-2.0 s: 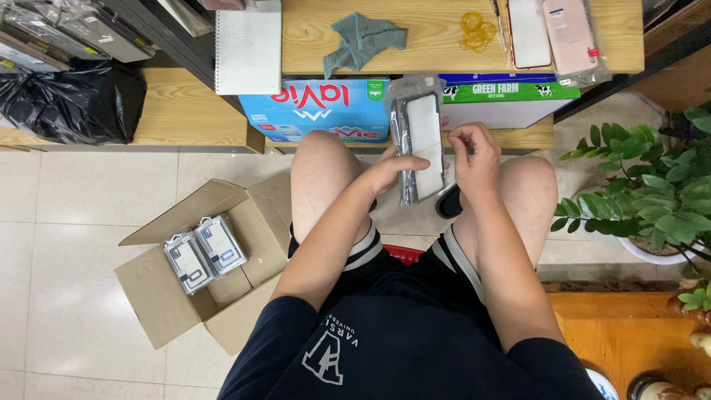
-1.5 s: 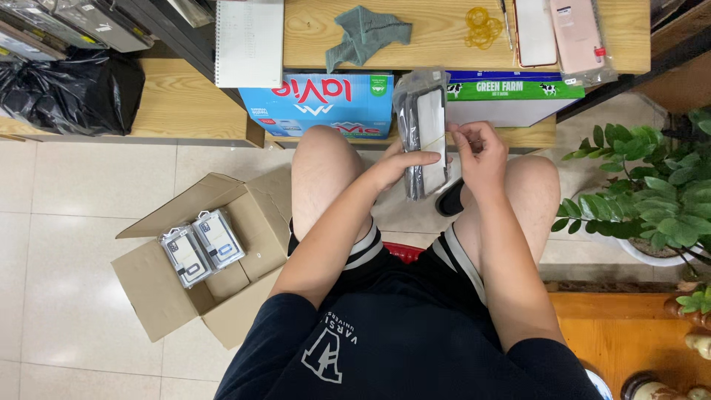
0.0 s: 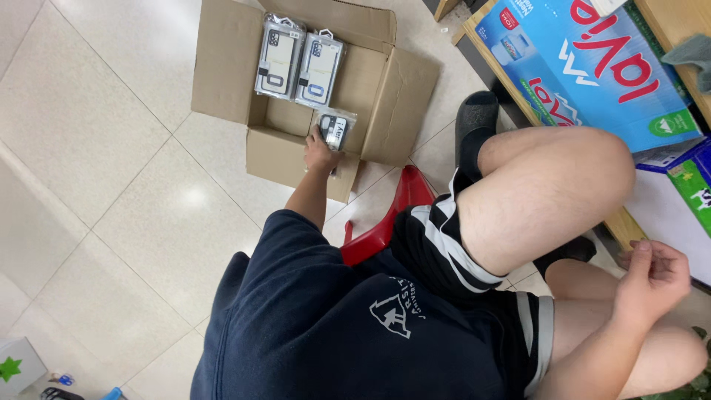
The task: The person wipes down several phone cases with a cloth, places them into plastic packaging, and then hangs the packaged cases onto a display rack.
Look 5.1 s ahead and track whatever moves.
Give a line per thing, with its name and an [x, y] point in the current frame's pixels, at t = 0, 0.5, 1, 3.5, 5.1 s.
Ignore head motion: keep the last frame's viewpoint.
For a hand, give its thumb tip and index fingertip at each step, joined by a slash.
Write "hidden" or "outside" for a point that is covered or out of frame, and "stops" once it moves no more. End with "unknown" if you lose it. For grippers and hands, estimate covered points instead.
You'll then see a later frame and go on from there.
bundle of plastic-wrapped phone cases: [332, 131] [360, 85] [361, 77] hidden hidden
left hand: [343, 154]/[316, 125] [362, 112]/[349, 92] [371, 132]/[366, 118] unknown
right hand: [648, 243]/[649, 247] [631, 242]/[632, 246] [641, 229]/[643, 226] unknown

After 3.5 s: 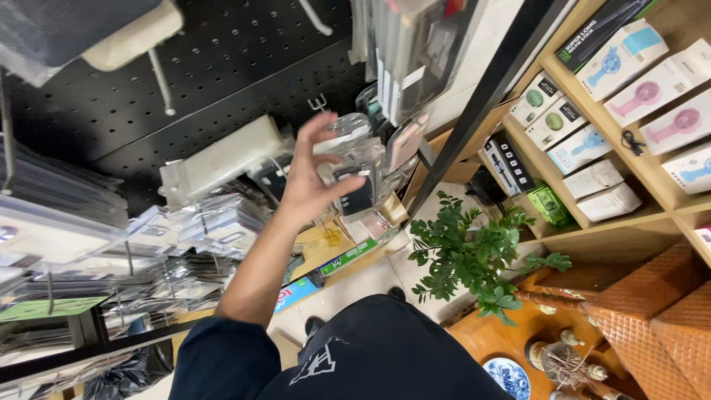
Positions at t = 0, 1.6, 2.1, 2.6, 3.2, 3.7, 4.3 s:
stack of packaged phone cases: [413, 50] [404, 44] [395, 47] [401, 50] [424, 16] [424, 16] [418, 25]
black phone case in clear box with red tab: hidden hidden hidden hidden [451, 33] [445, 34] [435, 56]
left hand: [364, 180]/[331, 119] [351, 17]/outside [355, 36]/outside [377, 67]/[372, 40] [430, 89]/outside [434, 85]/[361, 9] [419, 73]/outside

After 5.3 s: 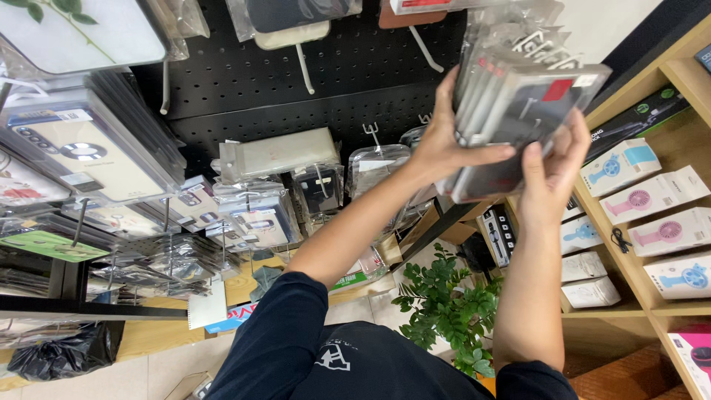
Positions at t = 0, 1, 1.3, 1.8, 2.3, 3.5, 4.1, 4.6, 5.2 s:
stack of packaged phone cases: [509, 111] [515, 120] [523, 116] [535, 125] [552, 161] [376, 318] [312, 292] [324, 314] [323, 311]
black phone case in clear box with red tab: [526, 133] [533, 143] [541, 138] [551, 155] [568, 194] [377, 313] [307, 287] [322, 310] [319, 308]
left hand: [505, 160]/[457, 66] [493, 180]/[467, 78] [490, 144]/[476, 66] [505, 149]/[491, 78] [519, 191]/[514, 114] [384, 312]/[372, 289] [298, 289]/[305, 294] [312, 317]/[317, 318] [312, 312]/[319, 312]
right hand: [531, 145]/[572, 109] [530, 159]/[574, 123] [537, 149]/[557, 113] [548, 169]/[567, 120] [561, 207]/[570, 150] [410, 324]/[409, 311] [375, 399]/[392, 396] [349, 354]/[351, 353] outside

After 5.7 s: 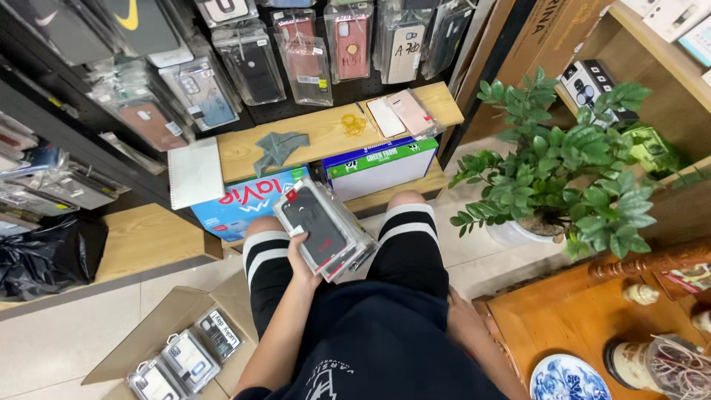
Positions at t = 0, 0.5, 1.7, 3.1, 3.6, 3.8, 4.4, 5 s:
stack of packaged phone cases: [327, 231] [345, 236] [301, 110] [293, 114] [289, 118] [289, 119] [294, 110] [294, 110]
black phone case in clear box with red tab: [314, 226] [340, 227] [307, 116] [298, 117] [294, 124] stops
left hand: [307, 235]/[316, 222] [327, 236]/[336, 231] [300, 103]/[292, 115] [288, 133]/[282, 132] [290, 144]/[274, 137] [293, 147]/[276, 141] [290, 149]/[276, 143] [298, 150]/[280, 142]
right hand: [438, 320]/[436, 290] [398, 229]/[392, 211] [319, 117]/[328, 111] [324, 135]/[327, 123] [321, 146]/[322, 131] [323, 145]/[324, 135] [324, 143]/[324, 138] [329, 137]/[328, 133]

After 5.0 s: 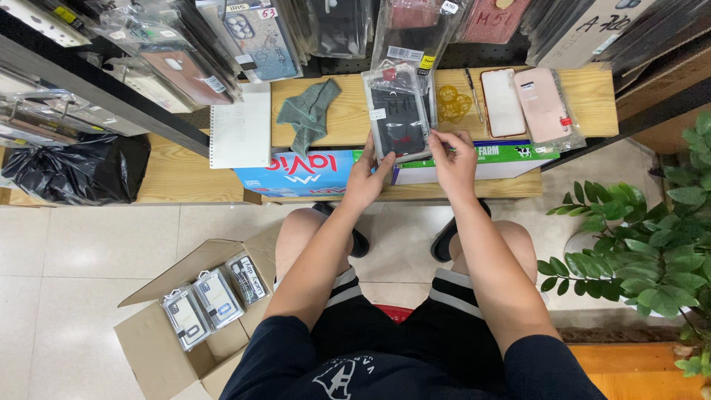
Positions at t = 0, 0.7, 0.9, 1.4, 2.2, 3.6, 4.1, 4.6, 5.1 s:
black phone case in clear box with red tab: [397, 113] [398, 124] [388, 131] [378, 140] [361, 149] [300, 138] [366, 140] [394, 238] [395, 239]
left hand: [393, 151]/[372, 129] [383, 146]/[378, 140] [365, 136]/[364, 138] [356, 139]/[357, 142] [332, 127]/[365, 120] [259, 125]/[291, 103] [317, 122]/[320, 127] [373, 138]/[365, 139] [328, 121]/[333, 123]
right hand: [432, 136]/[432, 130] [429, 142]/[432, 130] [419, 147]/[420, 134] [409, 159]/[411, 143] [399, 167]/[396, 150] [464, 123]/[460, 132] [461, 124]/[448, 143] [392, 210]/[396, 215] [395, 252]/[404, 227]

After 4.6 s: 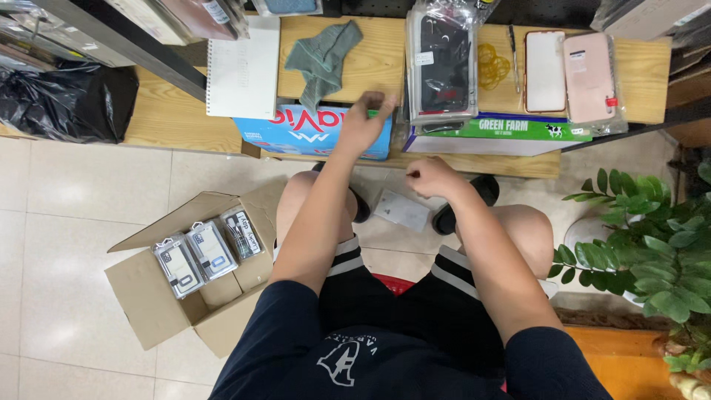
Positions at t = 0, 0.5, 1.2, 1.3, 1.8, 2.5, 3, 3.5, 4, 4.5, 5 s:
black phone case in clear box with red tab: [402, 210] [399, 208] [401, 208] [391, 205] [408, 188] [381, 172] [317, 143] [340, 142] [412, 188] [404, 189] [415, 176]
gray-green cloth: [321, 59] [321, 59] [321, 59] [321, 59] [321, 59] [321, 59] [319, 54] [386, 113] [435, 174] [447, 167] [490, 194]
left hand: [395, 98]/[385, 98] [348, 73]/[354, 76] [349, 75]/[354, 80] [339, 70]/[346, 76] [307, 100]/[315, 102] [355, 140]/[370, 136] [287, 121]/[314, 127] [312, 117]/[320, 107] [414, 168]/[399, 157] [412, 173]/[398, 159] [412, 177]/[396, 157]
right hand: [404, 180]/[408, 185] [396, 221]/[409, 195] [405, 217]/[402, 191] [392, 229]/[400, 189] [386, 212]/[429, 177] [431, 154]/[437, 127] [308, 86]/[322, 34] [382, 124]/[382, 87] [442, 177]/[457, 151] [448, 168]/[459, 140] [538, 165]/[500, 186]

